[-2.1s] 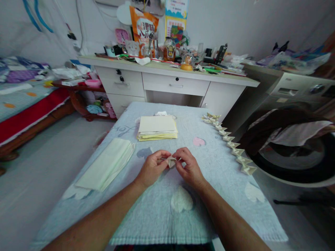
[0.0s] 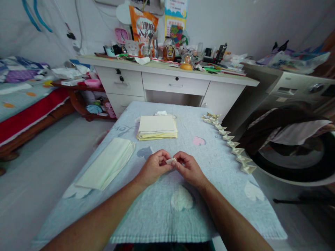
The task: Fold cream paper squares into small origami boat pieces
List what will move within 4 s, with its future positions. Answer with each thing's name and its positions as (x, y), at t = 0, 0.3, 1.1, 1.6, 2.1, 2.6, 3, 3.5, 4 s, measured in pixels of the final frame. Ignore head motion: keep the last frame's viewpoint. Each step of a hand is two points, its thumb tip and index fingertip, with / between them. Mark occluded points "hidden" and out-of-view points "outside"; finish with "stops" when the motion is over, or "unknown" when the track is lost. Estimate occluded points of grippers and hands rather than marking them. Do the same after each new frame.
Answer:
small folded cream paper: (171, 162) (172, 161) (172, 164) (173, 165) (173, 165) (173, 162) (173, 167) (173, 169) (174, 169)
left hand: (176, 166)/(170, 161) (176, 166)/(170, 162) (175, 167)/(170, 160) (176, 167)/(171, 160) (172, 163)/(170, 162) (170, 160)/(172, 159) (173, 168)/(175, 166) (171, 169)/(173, 170) (170, 169)/(172, 171)
right hand: (172, 163)/(173, 164) (173, 161)/(174, 164) (172, 162)/(175, 166) (172, 162)/(174, 166) (173, 160)/(173, 162) (177, 165)/(175, 161) (179, 169)/(176, 165) (176, 171)/(174, 169) (176, 172)/(175, 169)

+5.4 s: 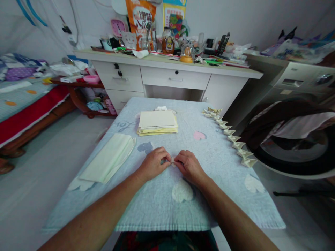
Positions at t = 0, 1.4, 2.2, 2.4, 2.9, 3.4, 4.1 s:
left hand: (170, 162)/(170, 163) (163, 157)/(169, 155) (173, 160)/(172, 161) (172, 159)/(172, 161) (171, 160)/(171, 161) (172, 159)/(169, 156) (171, 159)/(170, 158)
right hand: (175, 162)/(174, 164) (175, 159)/(175, 162) (178, 160)/(178, 160) (180, 159)/(179, 161) (179, 159)/(179, 161) (175, 159)/(179, 157) (177, 159)/(179, 158)

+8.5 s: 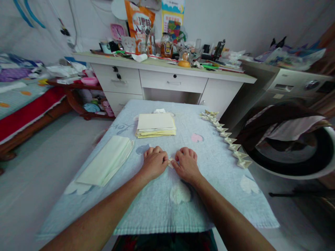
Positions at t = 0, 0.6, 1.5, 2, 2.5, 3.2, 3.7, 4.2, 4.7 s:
left hand: (169, 161)/(166, 162) (170, 163)/(169, 159) (175, 162)/(172, 161) (173, 160)/(169, 159) (172, 162)/(174, 161) (173, 160)/(173, 159) (170, 161)/(174, 163) (172, 164)/(175, 165) (173, 166)/(173, 167)
right hand: (172, 161)/(176, 160) (173, 163)/(176, 160) (173, 160)/(174, 163) (173, 161)/(174, 162) (177, 164)/(176, 164) (177, 163)/(176, 163) (180, 163)/(176, 162) (180, 163)/(175, 163) (179, 166)/(176, 166)

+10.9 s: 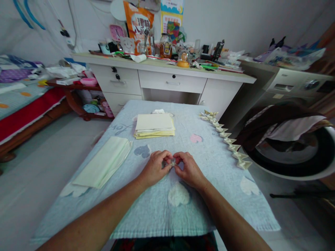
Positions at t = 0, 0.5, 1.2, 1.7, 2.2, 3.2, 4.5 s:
right hand: (176, 167)/(173, 161) (172, 166)/(173, 170) (173, 165)/(174, 168) (173, 164)/(174, 168) (172, 165)/(173, 165) (170, 165)/(173, 167) (172, 165)/(175, 168)

